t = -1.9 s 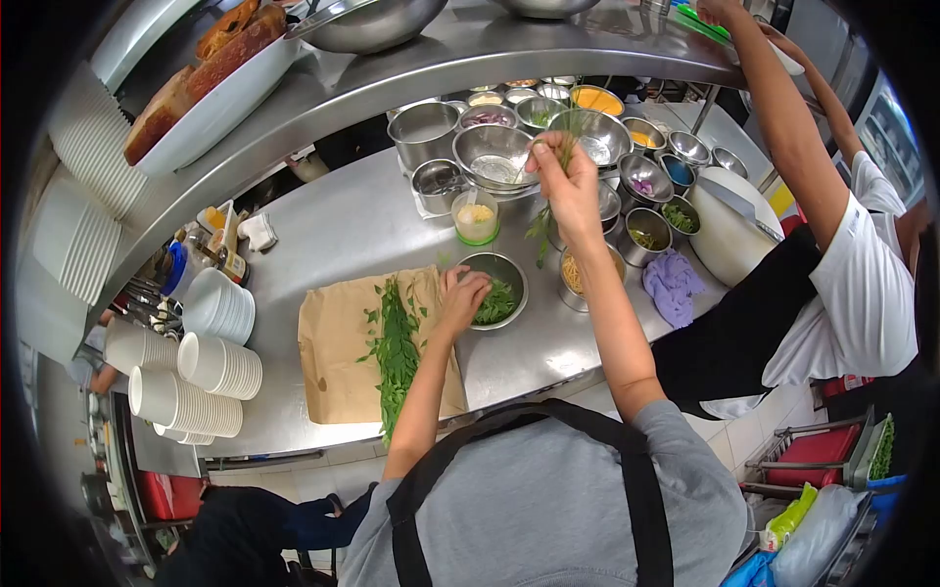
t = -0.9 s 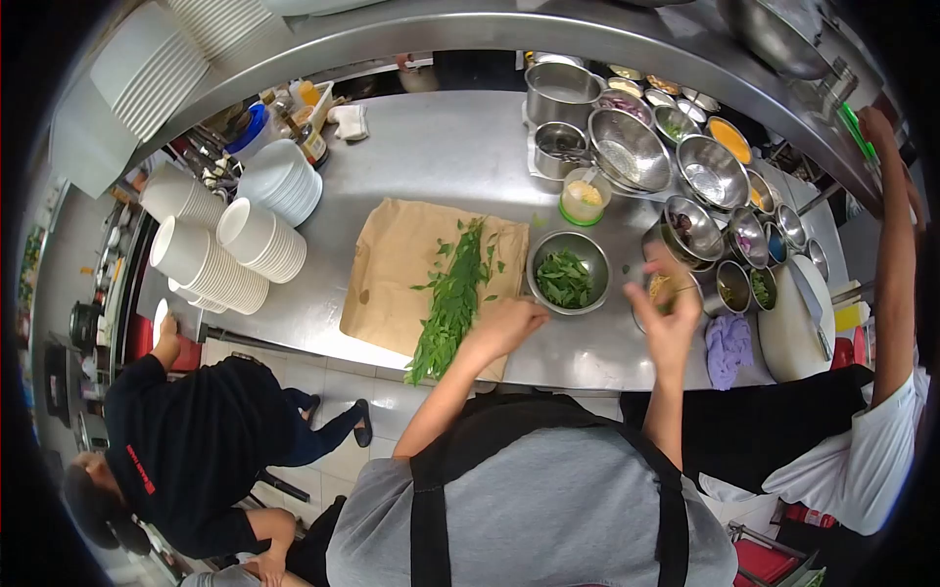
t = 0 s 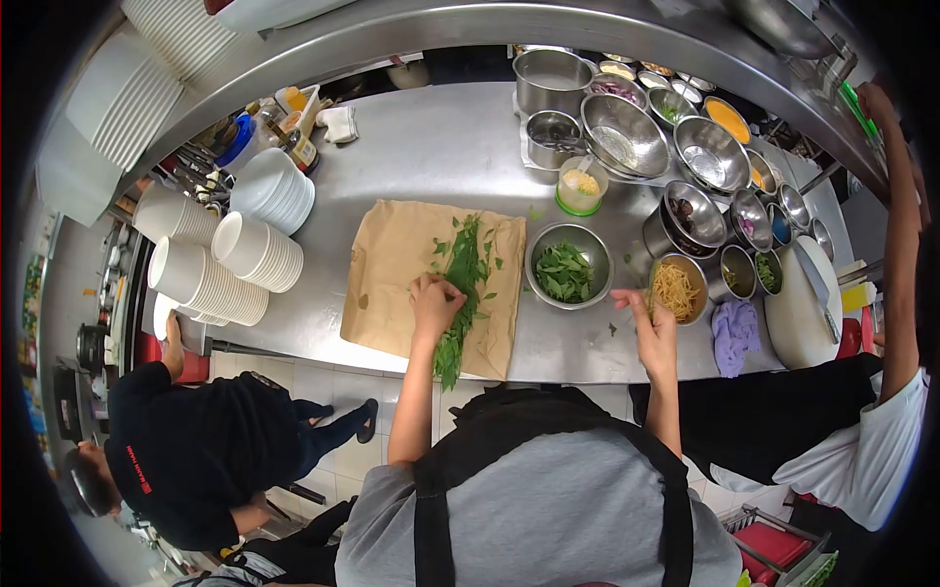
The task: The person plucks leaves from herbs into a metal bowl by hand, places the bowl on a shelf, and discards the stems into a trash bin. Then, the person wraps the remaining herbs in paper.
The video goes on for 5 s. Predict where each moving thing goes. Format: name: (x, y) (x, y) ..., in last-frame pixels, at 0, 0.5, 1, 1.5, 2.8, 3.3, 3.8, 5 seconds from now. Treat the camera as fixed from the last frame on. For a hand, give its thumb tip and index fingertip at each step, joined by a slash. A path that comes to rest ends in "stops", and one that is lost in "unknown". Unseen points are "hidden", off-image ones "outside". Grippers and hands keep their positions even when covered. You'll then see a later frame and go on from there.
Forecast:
bunch of green herb stems: (652, 304) (670, 296) (662, 238) (705, 220) (671, 170) (667, 174) (669, 178) (632, 259)
left hand: (463, 304)/(457, 299) (462, 277)/(461, 281) (565, 199)/(569, 203) (622, 213)/(628, 220) (580, 252)/(577, 244) (595, 256)/(601, 220) (593, 249)/(595, 247) (580, 283)/(587, 284)
right hand: (634, 296)/(619, 294) (652, 282)/(632, 276) (621, 238)/(646, 192) (674, 185)/(674, 178) (650, 164)/(655, 160) (655, 179)/(659, 178) (654, 181)/(661, 181) (608, 253)/(595, 248)

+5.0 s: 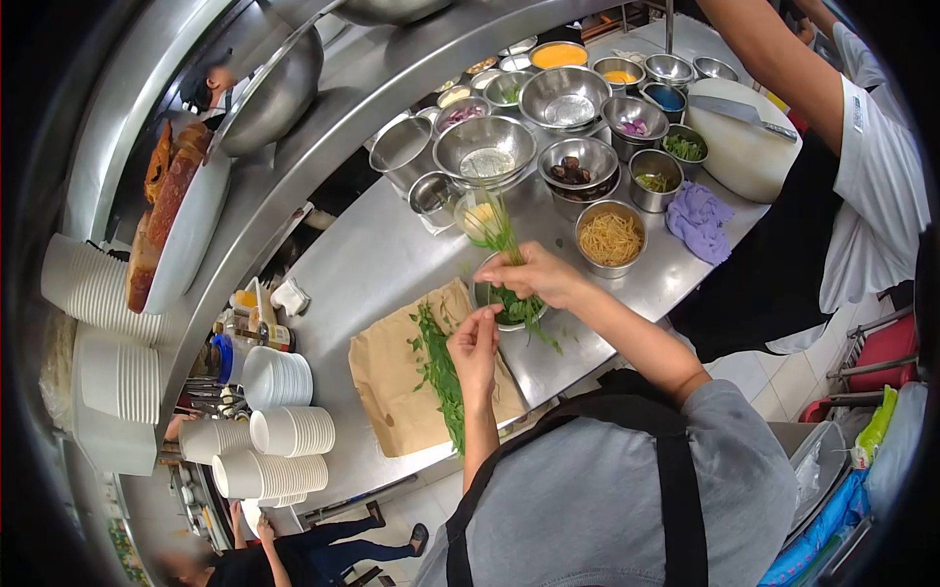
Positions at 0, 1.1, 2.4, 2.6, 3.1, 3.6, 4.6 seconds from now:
bunch of green herb stems: (513, 261) (516, 261) (541, 257) (534, 285) (537, 243) (499, 220) (493, 174)
left hand: (489, 310)/(499, 306) (454, 328)/(460, 316) (420, 356)/(422, 356) (388, 347)/(391, 342) (441, 280)/(449, 271) (496, 252)/(490, 241) (517, 291)/(515, 283)
right hand: (487, 274)/(479, 276) (506, 272)/(515, 263) (529, 257)/(513, 267) (514, 278)/(502, 281) (508, 262)/(506, 250) (491, 242)/(492, 235) (483, 186)/(488, 178)

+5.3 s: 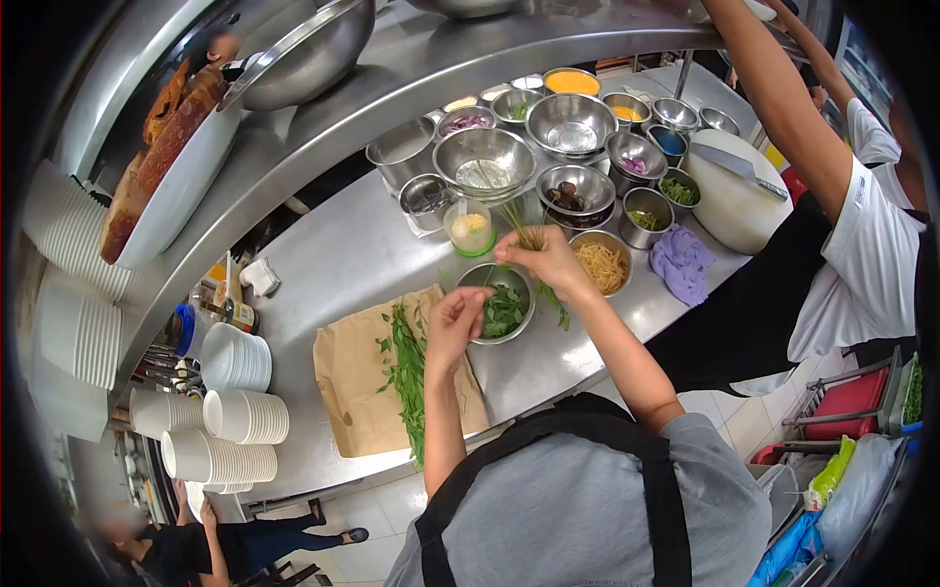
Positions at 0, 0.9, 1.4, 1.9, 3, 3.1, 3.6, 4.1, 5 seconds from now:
bunch of green herb stems: (530, 247) (500, 292) (503, 286) (471, 312) (471, 335) (456, 329) (426, 337) (421, 310) (375, 346)
left hand: (481, 295)/(490, 295) (456, 319)/(457, 322) (462, 317)/(471, 314) (452, 306)/(454, 294) (371, 366)/(373, 366) (364, 365)/(367, 363) (374, 369)/(376, 368) (401, 390)/(401, 390) (416, 394)/(407, 387)
right hand: (500, 255)/(497, 248) (492, 299)/(492, 305) (494, 284)/(500, 274) (469, 321)/(465, 315) (453, 319)/(441, 321) (434, 347)/(424, 339) (416, 365)/(413, 357) (412, 329)/(407, 323) (372, 359)/(367, 354)

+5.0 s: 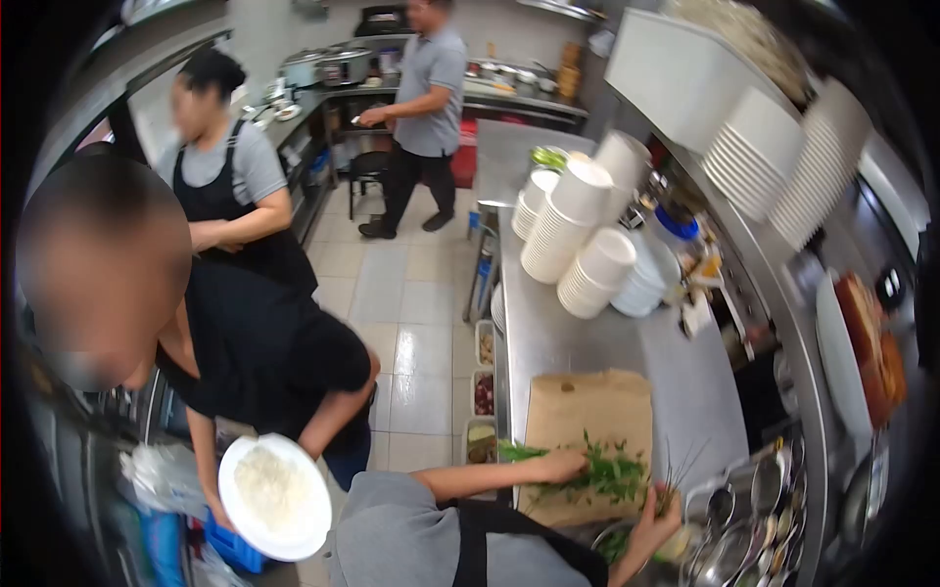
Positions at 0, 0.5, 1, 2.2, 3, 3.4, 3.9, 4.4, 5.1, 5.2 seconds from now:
bunch of green herb stems: (664, 499) (654, 453) hidden (715, 583) outside (677, 575) (702, 578) outside outside outside
left hand: (576, 475)/(584, 469) (618, 484)/(635, 449) (571, 502)/(593, 470) (687, 552)/(691, 555) (675, 578)/(674, 580) (687, 551)/(684, 555) (677, 568)/(675, 569) (633, 561)/(636, 561) (622, 529)/(630, 530) (596, 487)/(599, 482)
right hand: (655, 493)/(659, 487) (649, 457)/(651, 450) (697, 451)/(700, 446) (706, 571)/(714, 562) outside (672, 579)/(675, 580) (699, 573)/(700, 575) outside outside outside

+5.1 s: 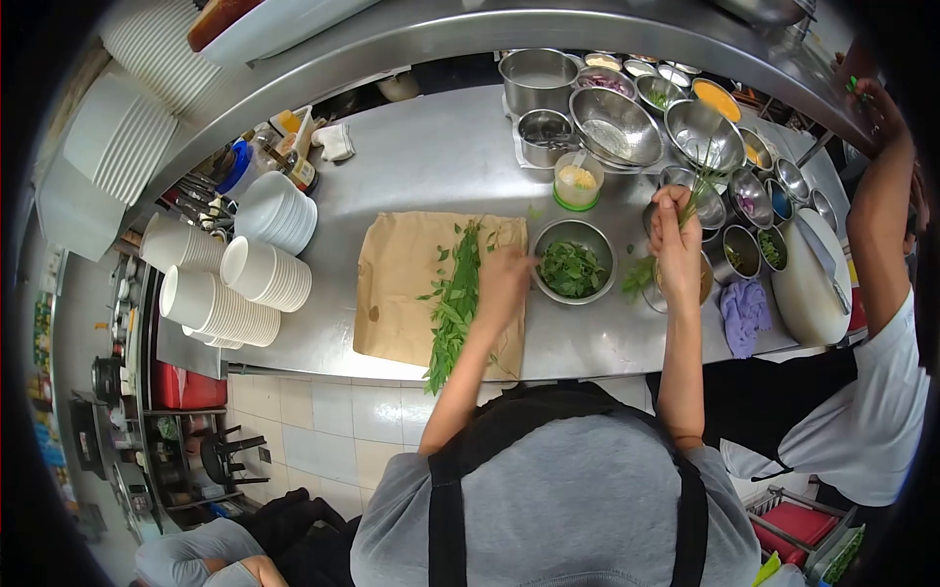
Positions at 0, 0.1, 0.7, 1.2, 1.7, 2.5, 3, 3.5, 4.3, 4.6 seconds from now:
bunch of green herb stems: (683, 214) (685, 222) (614, 244) (638, 209) (635, 211) (629, 185) (658, 181) (643, 220) (646, 213) (657, 217)
left hand: (528, 274)/(531, 264) (474, 299)/(470, 294) (509, 284)/(503, 288) (605, 232)/(599, 226) (579, 221)/(581, 214) (586, 242)/(586, 239) (570, 257)/(570, 250) (602, 250)/(607, 241) (463, 295)/(460, 291) (454, 282)/(454, 281)
right hand: (664, 199)/(654, 202) (662, 204)/(659, 200) (580, 246)/(579, 239) (610, 225)/(614, 224) (611, 218)/(614, 217) (617, 196)/(622, 192) (636, 184)/(642, 178) (614, 210)/(616, 206) (632, 199)/(608, 213) (646, 201)/(619, 211)

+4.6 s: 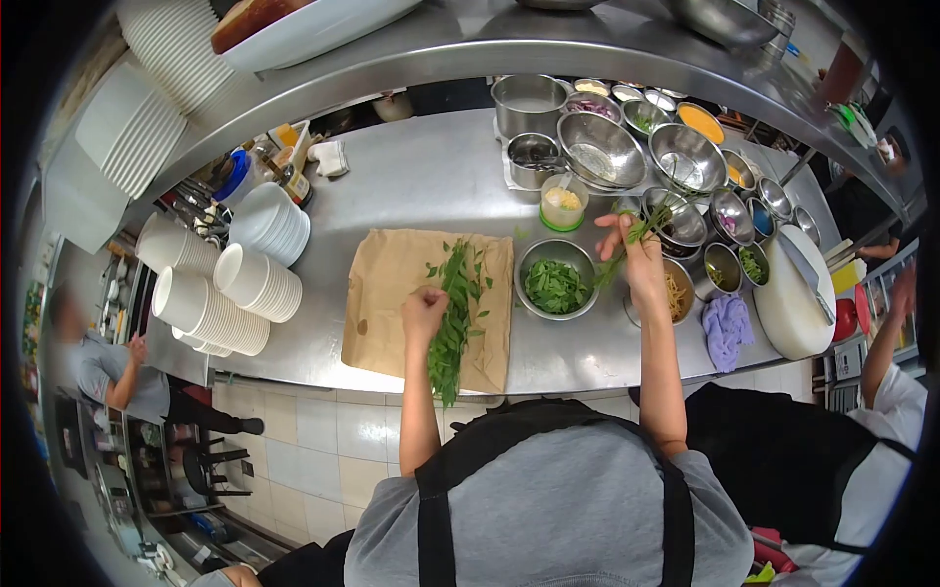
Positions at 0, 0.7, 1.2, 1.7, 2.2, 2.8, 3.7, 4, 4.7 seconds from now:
bunch of green herb stems: (636, 232) (587, 262) (625, 235) (604, 205) (618, 187) (628, 182) (632, 232) (635, 244) (634, 251)
left hand: (442, 296)/(442, 296) (473, 249)/(482, 242) (553, 255)/(565, 257) (597, 229)/(599, 223) (586, 229)/(590, 226) (560, 280)/(562, 274) (582, 264)/(589, 266) (503, 298)/(502, 290) (450, 337)/(443, 338)
right hand: (625, 216)/(600, 226) (555, 270)/(559, 263) (608, 242)/(610, 232) (611, 222)/(606, 200) (611, 200)/(617, 194) (631, 193)/(634, 183) (608, 225)/(615, 209) (616, 239)/(598, 249) (611, 237)/(586, 244)

